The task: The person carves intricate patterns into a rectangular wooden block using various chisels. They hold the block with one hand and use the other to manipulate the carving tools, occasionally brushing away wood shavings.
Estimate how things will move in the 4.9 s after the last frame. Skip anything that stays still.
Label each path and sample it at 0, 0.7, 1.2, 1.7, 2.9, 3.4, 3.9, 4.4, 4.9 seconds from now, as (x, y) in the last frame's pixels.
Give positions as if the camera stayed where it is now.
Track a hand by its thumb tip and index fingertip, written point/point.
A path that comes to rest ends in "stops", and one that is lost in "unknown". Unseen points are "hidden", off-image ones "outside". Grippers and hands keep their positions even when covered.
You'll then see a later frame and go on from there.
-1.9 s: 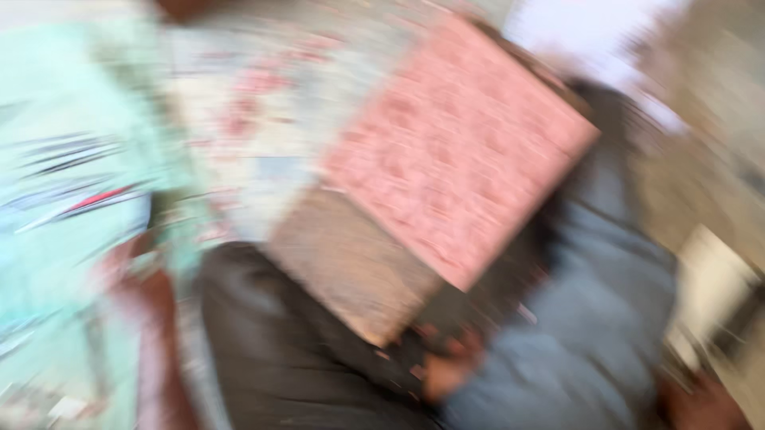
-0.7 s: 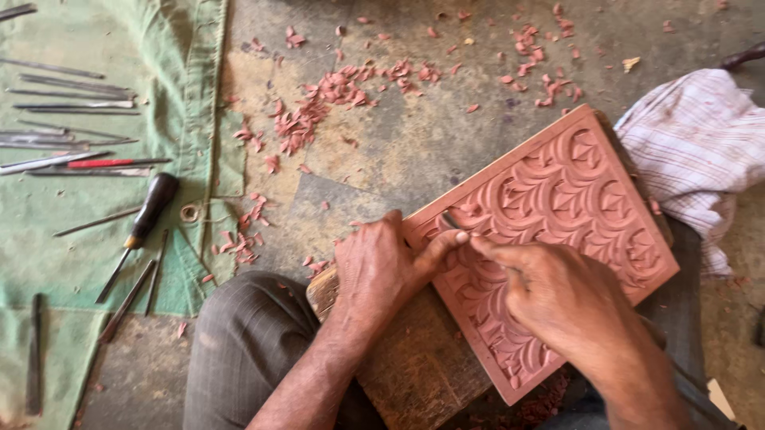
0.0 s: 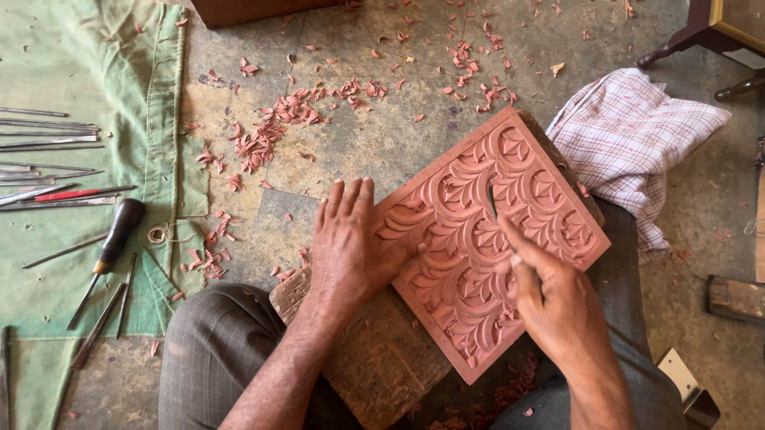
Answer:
carved reddish wooden block: (488, 244) (486, 238) (489, 237) (496, 243) (496, 243) (496, 243) (486, 230) (492, 222) (496, 262)
brown wooden support board: (377, 349) (377, 349) (377, 349) (377, 349) (394, 338) (394, 337) (395, 323) (378, 274) (364, 268)
bent chisel with dark wooden handle: (516, 257) (514, 329) (513, 331) (533, 389) (527, 396) (521, 367) (640, 235) (623, 260) (628, 344)
left hand: (419, 248)/(360, 179) (418, 247)/(366, 184) (416, 247)/(363, 185) (307, 183)/(293, 166) (398, 286)/(329, 225) (411, 277)/(338, 204) (346, 252)/(279, 218) (334, 186)/(314, 170) (352, 178)/(341, 173)
right hand: (520, 260)/(508, 215) (510, 304)/(499, 297) (509, 308)/(494, 305) (528, 355)/(529, 313) (517, 386)/(516, 334) (514, 372)/(511, 321) (624, 219)/(621, 219) (619, 232)/(614, 235) (628, 309)/(620, 308)

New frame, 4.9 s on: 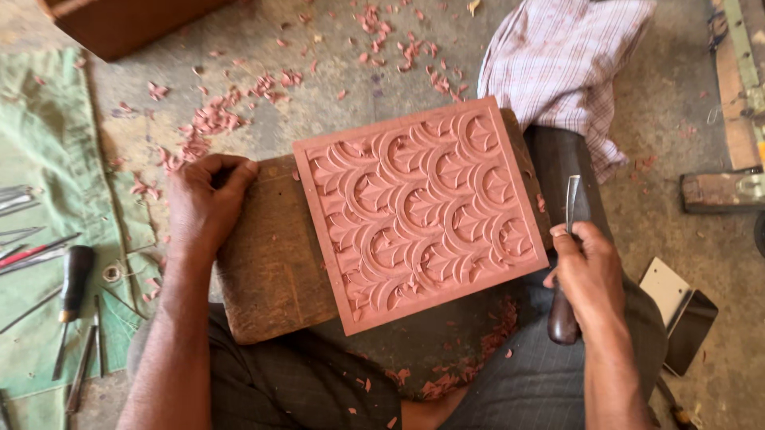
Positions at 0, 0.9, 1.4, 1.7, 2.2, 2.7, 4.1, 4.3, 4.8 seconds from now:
carved reddish wooden block: (418, 213) (399, 218) (393, 222) (402, 197) (408, 162) (401, 177) (279, 255) (314, 243) (290, 242)
brown wooden support board: (280, 246) (269, 270) (263, 261) (280, 259) (419, 297) (473, 295) (443, 318) stops
bent chisel with dark wooden handle: (567, 260) (525, 314) (455, 320) (475, 286) (497, 131) (483, 108) (447, 232) (443, 305) (352, 352)
left hand: (250, 163)/(243, 162) (314, 174)/(271, 124) (249, 171)/(229, 181) (250, 167)/(230, 184) (385, 335)/(351, 310) (308, 174)/(286, 163) (333, 268)/(294, 211) (370, 281)/(346, 243) (264, 275)/(181, 238)
right hand: (557, 226)/(554, 229) (510, 294)/(506, 294) (434, 287)/(450, 296) (450, 256)/(473, 265) (468, 140)/(480, 132) (457, 125)/(465, 116) (430, 203)/(426, 190) (443, 288)/(426, 267) (354, 342)/(336, 322)

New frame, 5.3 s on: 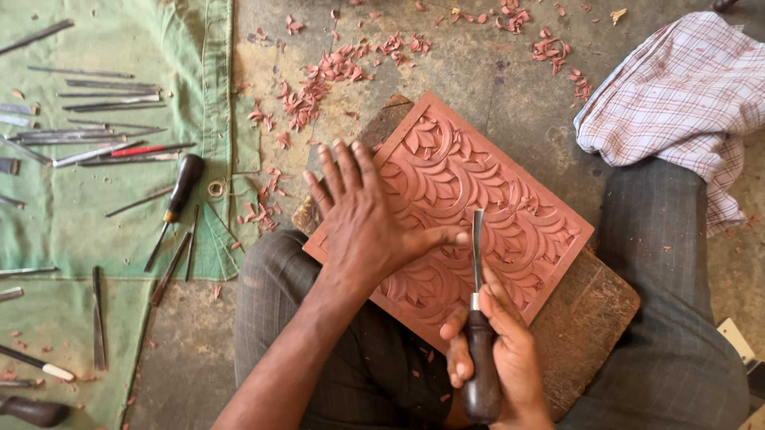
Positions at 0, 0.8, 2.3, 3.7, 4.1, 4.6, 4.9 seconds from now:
carved reddish wooden block: (447, 233) (467, 225) (468, 232) (470, 234) (464, 236) stops
bent chisel with dark wooden handle: (478, 313) (458, 297) (464, 291) (462, 297) (489, 290) (452, 297) (449, 296)
left hand: (461, 244)/(352, 145) (465, 231)/(370, 130) (464, 227)/(367, 135) (469, 231)/(370, 137) (469, 217)/(364, 137) (467, 233)/(370, 137) (467, 230)/(369, 137)
right hand: (492, 291)/(472, 256) (472, 268)/(460, 234) (468, 265)/(464, 232) (473, 266)/(463, 229) (490, 259)/(471, 220) (464, 267)/(462, 239) (468, 261)/(461, 235)

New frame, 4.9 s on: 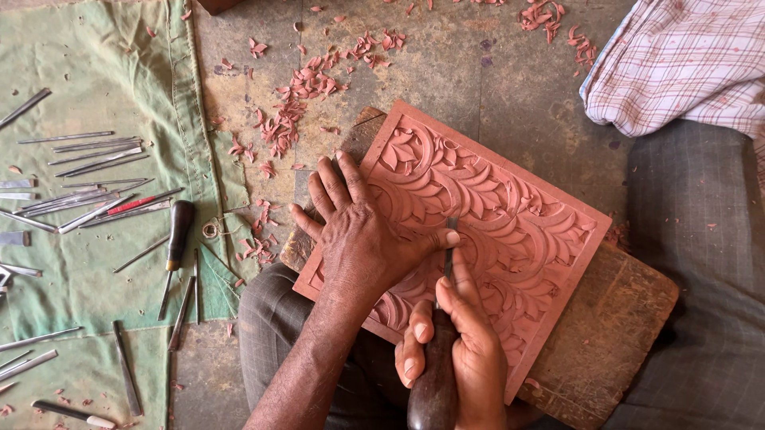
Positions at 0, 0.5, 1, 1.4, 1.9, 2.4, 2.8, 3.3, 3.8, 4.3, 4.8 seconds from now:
bent chisel with dark wooden handle: (441, 320) (446, 317) (489, 310) (557, 266) (467, 317) (472, 319) (506, 305) (545, 257) (490, 308) (499, 309) (541, 284)
left hand: (456, 241)/(336, 158) (457, 237)/(334, 159) (465, 222)/(332, 156) (469, 238)/(338, 160) (473, 238)/(341, 158) (474, 230)/(341, 158) (480, 223)/(339, 160) (481, 222)/(340, 158) (483, 225)/(342, 158) (483, 224)/(342, 161) (486, 209)/(339, 159)
right hand: (454, 283)/(452, 246) (457, 279)/(453, 241) (483, 282)/(466, 235) (543, 242)/(512, 181) (471, 287)/(469, 241) (474, 278)/(470, 242) (500, 276)/(478, 231) (533, 236)/(496, 179) (487, 282)/(484, 232) (495, 273)/(481, 232) (524, 260)/(490, 217)

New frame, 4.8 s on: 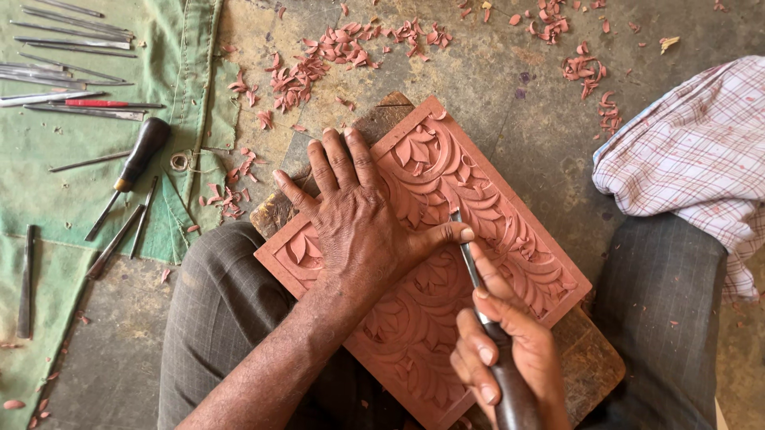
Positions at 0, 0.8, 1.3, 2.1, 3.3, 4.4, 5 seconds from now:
bent chisel with dark wooden handle: (491, 325) (482, 335) (449, 335) (503, 317) (498, 320) (520, 315) (504, 316)
left hand: (467, 237)/(342, 134) (448, 212)/(340, 128) (462, 247)/(339, 134) (470, 230)/(335, 129) (464, 236)/(339, 133) (467, 231)/(339, 137) (468, 231)/(339, 135)
right hand: (485, 298)/(464, 247) (483, 308)/(476, 254) (456, 301)/(454, 253) (494, 286)/(468, 238) (490, 286)/(465, 238) (505, 282)/(476, 236) (496, 288)/(468, 238)

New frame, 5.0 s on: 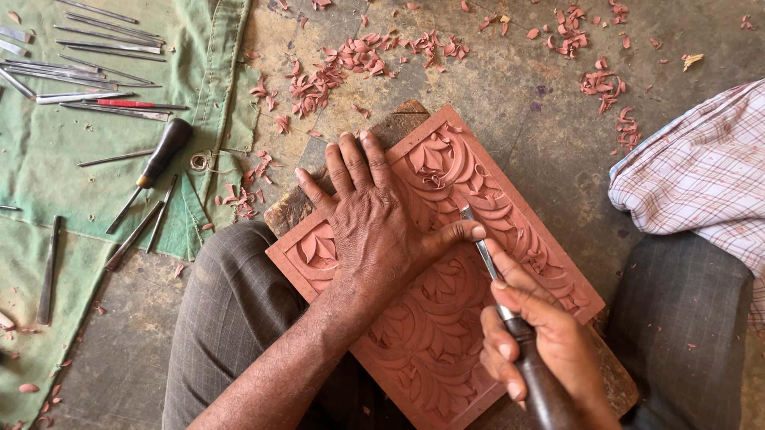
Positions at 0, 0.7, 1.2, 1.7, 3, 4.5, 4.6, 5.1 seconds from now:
bent chisel with dark wooden handle: (514, 320) (537, 308) (529, 314) (549, 293) (569, 286) (453, 340) (457, 336) (462, 337)
left hand: (480, 234)/(359, 138) (477, 226)/(362, 141) (481, 228)/(360, 138) (475, 221)/(362, 141) (483, 243)/(358, 140) (467, 257)/(360, 149) stops
right hand: (507, 291)/(480, 243) (522, 271)/(486, 232) (520, 276)/(487, 238) (527, 256)/(483, 222) (539, 245)/(490, 219) (476, 306)/(464, 260) (478, 302)/(466, 255) (483, 305)/(469, 261)

